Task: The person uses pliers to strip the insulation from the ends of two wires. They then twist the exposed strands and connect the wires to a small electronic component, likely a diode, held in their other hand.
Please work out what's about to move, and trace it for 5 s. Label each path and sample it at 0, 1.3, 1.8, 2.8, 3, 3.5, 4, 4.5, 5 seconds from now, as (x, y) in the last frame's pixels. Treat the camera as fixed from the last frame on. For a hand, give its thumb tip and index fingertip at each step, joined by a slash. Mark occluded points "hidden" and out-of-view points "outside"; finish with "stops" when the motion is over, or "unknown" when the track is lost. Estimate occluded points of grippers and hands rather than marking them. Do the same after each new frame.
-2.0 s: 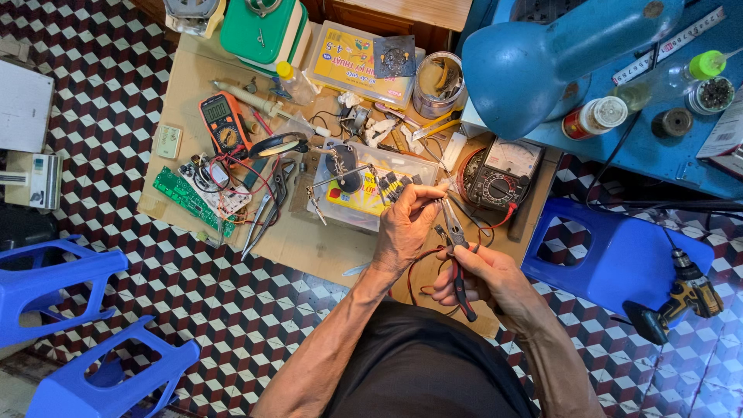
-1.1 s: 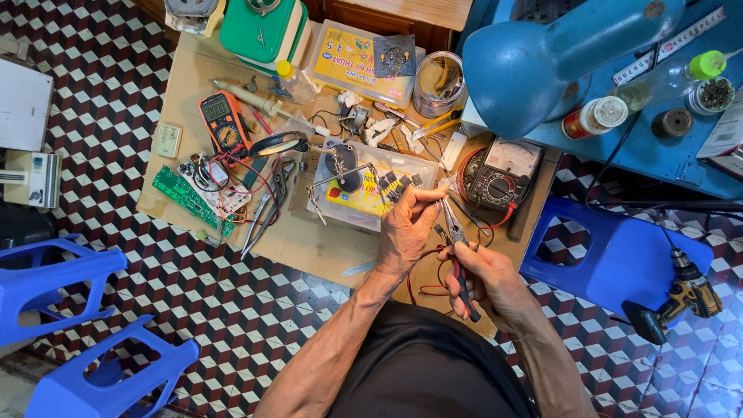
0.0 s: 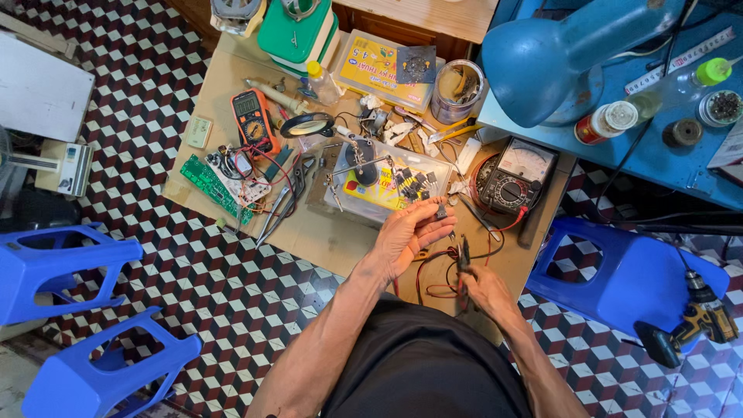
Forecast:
red and black needle-nose pliers: (463, 265) (442, 244) (442, 244) (442, 244) (464, 256) (468, 261) (426, 247) (365, 218) (369, 216)
small black transistor: (441, 211) (413, 204) (410, 204) (447, 233) stops
left hand: (429, 206)/(440, 202) (400, 181)/(406, 182) (402, 180)/(405, 184) (400, 178)/(405, 182) (398, 175)/(404, 175) (400, 179)/(405, 183) (411, 200)/(418, 202) (402, 197)/(408, 197) (402, 198)/(405, 198)
right hand: (464, 269)/(466, 266) (414, 206)/(414, 204) (411, 202)/(411, 201) (473, 218)/(466, 219) (485, 267)/(492, 269) (458, 277)/(467, 280) (436, 261)/(428, 249) (374, 232)/(363, 222) (379, 225)/(363, 214)

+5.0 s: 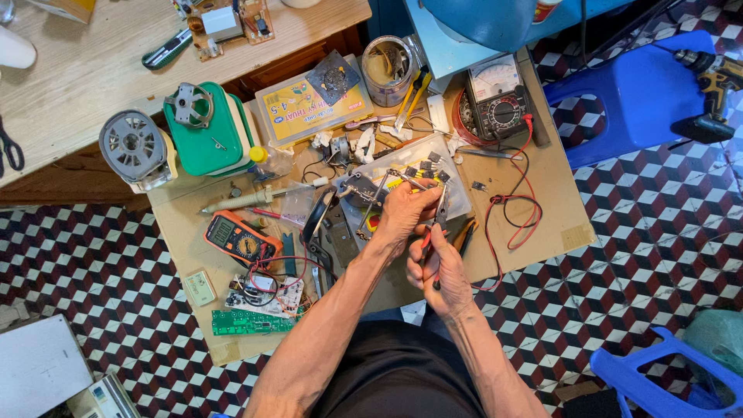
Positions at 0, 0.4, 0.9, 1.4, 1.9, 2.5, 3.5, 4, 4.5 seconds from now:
red and black needle-nose pliers: (437, 230) (448, 223) (456, 220) (460, 221) (466, 225) (467, 256) (585, 171) stops
red multimeter probe: (461, 253) (461, 253) (461, 253) (461, 253) (461, 253) (461, 253) (486, 296) (465, 263) (465, 228)
black multimeter probe: (488, 153) (488, 153) (488, 153) (488, 153) (488, 153) (488, 153) (488, 153) (500, 160) (461, 167)
left hand: (436, 190)/(435, 188) (437, 190)/(437, 186) (438, 189)/(434, 185) (440, 189)/(439, 190) (440, 194)/(438, 193) (442, 194)/(440, 192) (461, 255)/(449, 255) (455, 233)/(456, 227) (456, 208)/(450, 200)
right hand: (442, 229)/(418, 231) (444, 226)/(421, 238) (439, 228)/(416, 233) (440, 228)/(418, 238) (445, 233)/(420, 239) (453, 263)/(428, 262) (475, 253)/(486, 266) (528, 186)/(508, 167) (471, 168)/(453, 166)

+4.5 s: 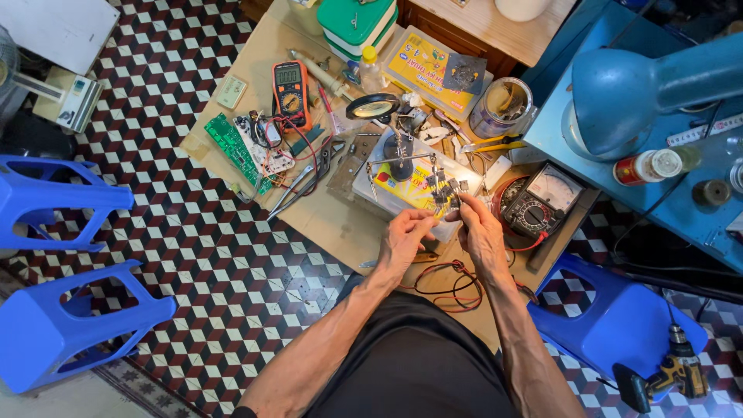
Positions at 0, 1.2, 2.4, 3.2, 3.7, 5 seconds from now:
red multimeter probe: (420, 238) (430, 231) (433, 245) stops
black multimeter probe: (461, 207) (464, 227) (469, 233) (470, 234) (468, 233) (461, 226)
left hand: (429, 220)/(431, 216) (435, 213)/(434, 204) stops
right hand: (466, 206)/(457, 196) (468, 220)/(463, 213) (471, 225)/(465, 215) (472, 224)/(466, 215) (471, 225)/(464, 215) (464, 223)/(457, 214)

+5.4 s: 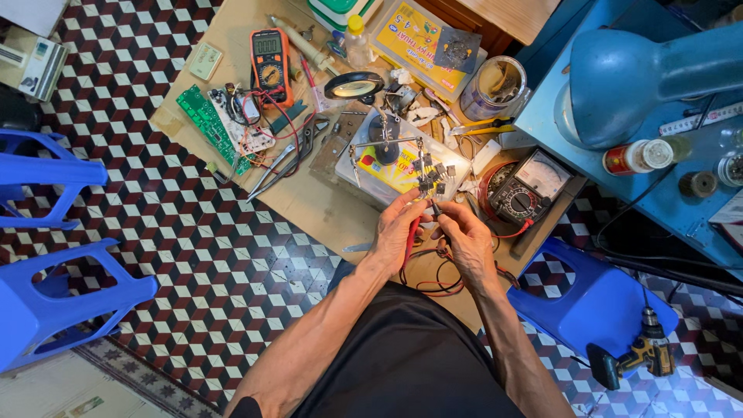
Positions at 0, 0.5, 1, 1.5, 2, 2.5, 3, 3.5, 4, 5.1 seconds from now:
red multimeter probe: (412, 235) (414, 233) (422, 247) (438, 234) (457, 224) (447, 231) (442, 230) (436, 229) stops
black multimeter probe: (440, 218) (440, 217) (445, 231) (426, 226) (422, 239) (417, 239) stops
left hand: (421, 203)/(420, 191) (422, 203)/(421, 191) (423, 216)/(425, 219) (428, 222)/(427, 217) (423, 214)/(429, 218) (419, 209)/(425, 196) (423, 211)/(428, 194) (420, 213)/(425, 196) stops
right hand: (445, 218)/(437, 207) (443, 217)/(435, 206) (446, 228)/(445, 219) (443, 229)/(435, 223) (456, 223)/(450, 208) (446, 207)/(438, 197) (444, 206)/(438, 195) (439, 209)/(431, 200) stops

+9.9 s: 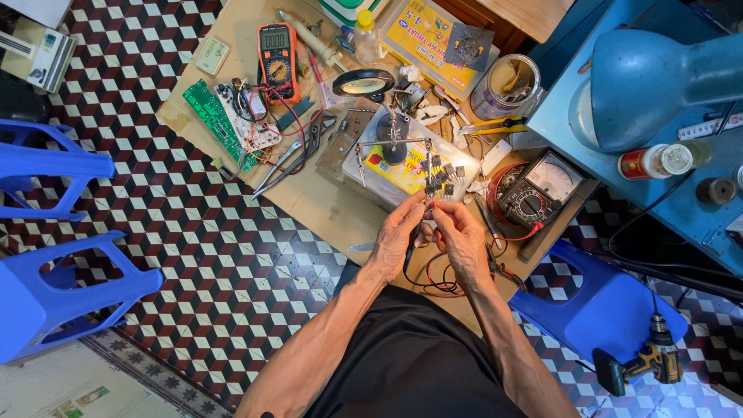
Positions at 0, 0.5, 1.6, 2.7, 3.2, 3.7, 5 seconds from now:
red multimeter probe: (439, 233) (436, 232) (447, 238) (443, 236) (443, 238) (441, 236) (461, 214)
black multimeter probe: (412, 240) (413, 237) (417, 242) (417, 242) (417, 242) (418, 241) (411, 178)
left hand: (419, 207)/(428, 193) (417, 208)/(428, 194) (422, 211)/(431, 197) (421, 210)/(430, 198) (422, 210)/(431, 200) (423, 209)/(430, 199) (430, 173)/(430, 179)

